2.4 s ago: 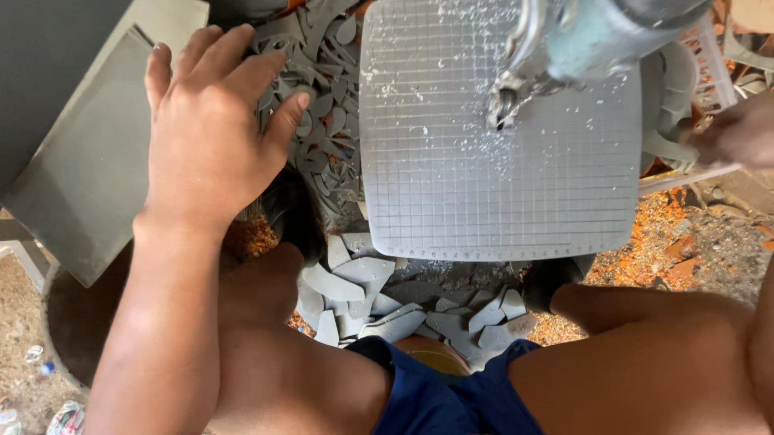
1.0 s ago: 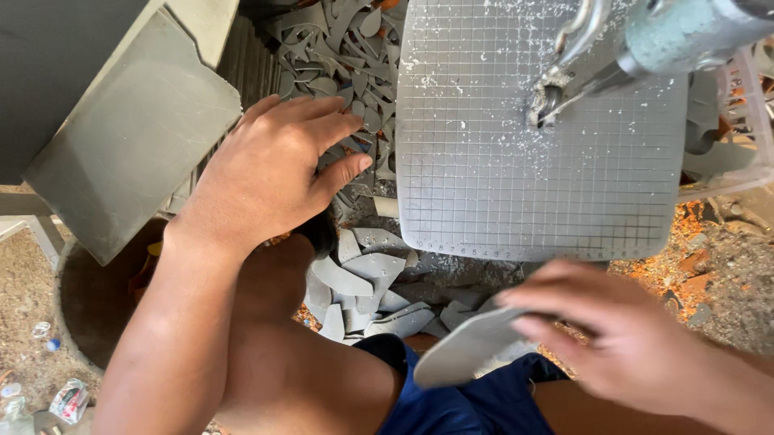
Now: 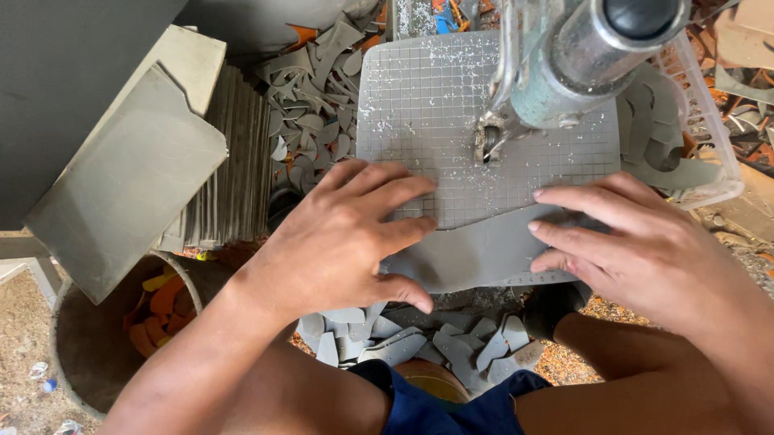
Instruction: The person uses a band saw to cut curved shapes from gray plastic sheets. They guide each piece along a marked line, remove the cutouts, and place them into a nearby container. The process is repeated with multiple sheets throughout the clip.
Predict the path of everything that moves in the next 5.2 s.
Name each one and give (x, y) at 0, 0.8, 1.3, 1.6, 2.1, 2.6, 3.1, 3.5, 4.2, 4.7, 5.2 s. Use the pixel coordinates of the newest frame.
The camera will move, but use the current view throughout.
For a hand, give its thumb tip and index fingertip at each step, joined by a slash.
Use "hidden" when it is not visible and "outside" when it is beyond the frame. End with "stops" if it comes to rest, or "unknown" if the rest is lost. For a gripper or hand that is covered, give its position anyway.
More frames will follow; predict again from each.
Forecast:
gray plastic piece with curved notch: (484, 249) (479, 191) (486, 188) (494, 185) (502, 178) (502, 175) (500, 173) (479, 181) (482, 189) (488, 178) (489, 163)
left hand: (422, 302)/(424, 225) (430, 207)/(425, 161) (439, 213)/(426, 168) (447, 211)/(429, 172) (462, 219)/(446, 177) (474, 219)/(456, 189) (487, 214)/(462, 189) (424, 247)/(431, 199) (457, 262)/(439, 223) (480, 254)/(454, 227) (504, 245)/(468, 221)
right hand: (556, 265)/(539, 234) (518, 248)/(521, 216) (536, 226)/(534, 201) (544, 209)/(546, 188) (545, 185)/(563, 140) (547, 151)/(560, 120) (554, 125)/(569, 110) (520, 224)/(538, 186) (509, 211)/(534, 173) (517, 194)/(531, 161) (522, 174)/(530, 153)

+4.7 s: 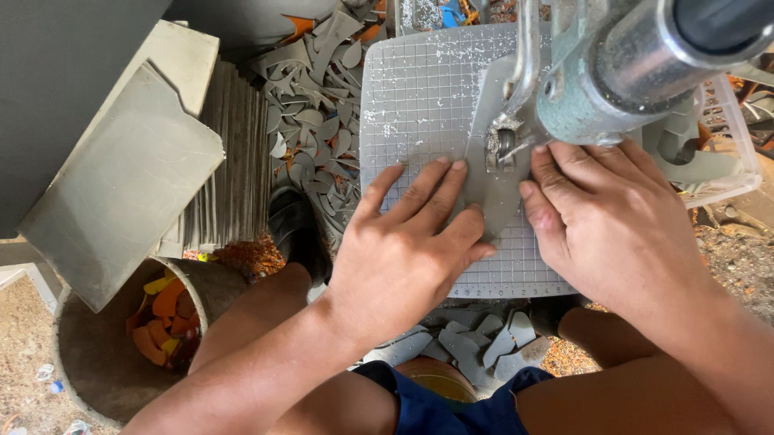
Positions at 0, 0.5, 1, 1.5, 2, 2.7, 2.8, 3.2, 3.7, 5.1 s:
gray plastic piece with curved notch: (496, 175) (497, 159) (495, 146) (494, 137) (486, 122) (485, 113) (486, 112) (485, 108) (486, 100) (487, 93)
left hand: (490, 254)/(462, 227) (514, 244)/(477, 220) (539, 232)/(493, 204) (468, 260)/(467, 177) (464, 256)/(468, 178) (467, 250)/(471, 177) (465, 249)/(469, 176) (464, 243)/(466, 174) (464, 240)/(469, 172) (463, 230)/(468, 165)
right hand: (526, 190)/(540, 155) (531, 170)/(539, 147) (547, 164)/(553, 143) (492, 237)/(532, 218) (502, 223)/(541, 215) (510, 202)/(560, 200) (512, 199)/(559, 195) (526, 186)/(561, 185) (532, 172)/(549, 172) (538, 152)/(543, 141)

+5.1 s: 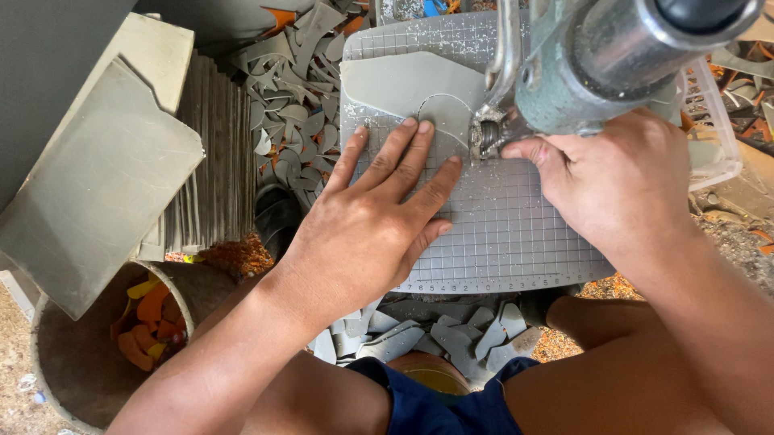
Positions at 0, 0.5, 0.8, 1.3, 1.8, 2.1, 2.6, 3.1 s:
gray plastic piece with curved notch: (467, 91) (472, 81) (483, 25) (661, 97) hidden hidden hidden hidden
small gray plastic cutout: (445, 117) (448, 111) (447, 118) (391, 91) hidden hidden hidden hidden
left hand: (448, 228)/(451, 163) (451, 217)/(452, 147) (405, 162)/(455, 109) (367, 102)/(359, 65) (302, 159)/(276, 121) (300, 166)/(273, 130) (314, 166)/(287, 127) (369, 180)/(347, 139)
right hand: (520, 148)/(525, 137) (528, 139)/(521, 135) (546, 107)/(561, 69) (663, 134)/(680, 135) (486, 309)/(481, 296) (475, 311)/(471, 302) (474, 279)/(471, 269) (651, 247)/(632, 227)

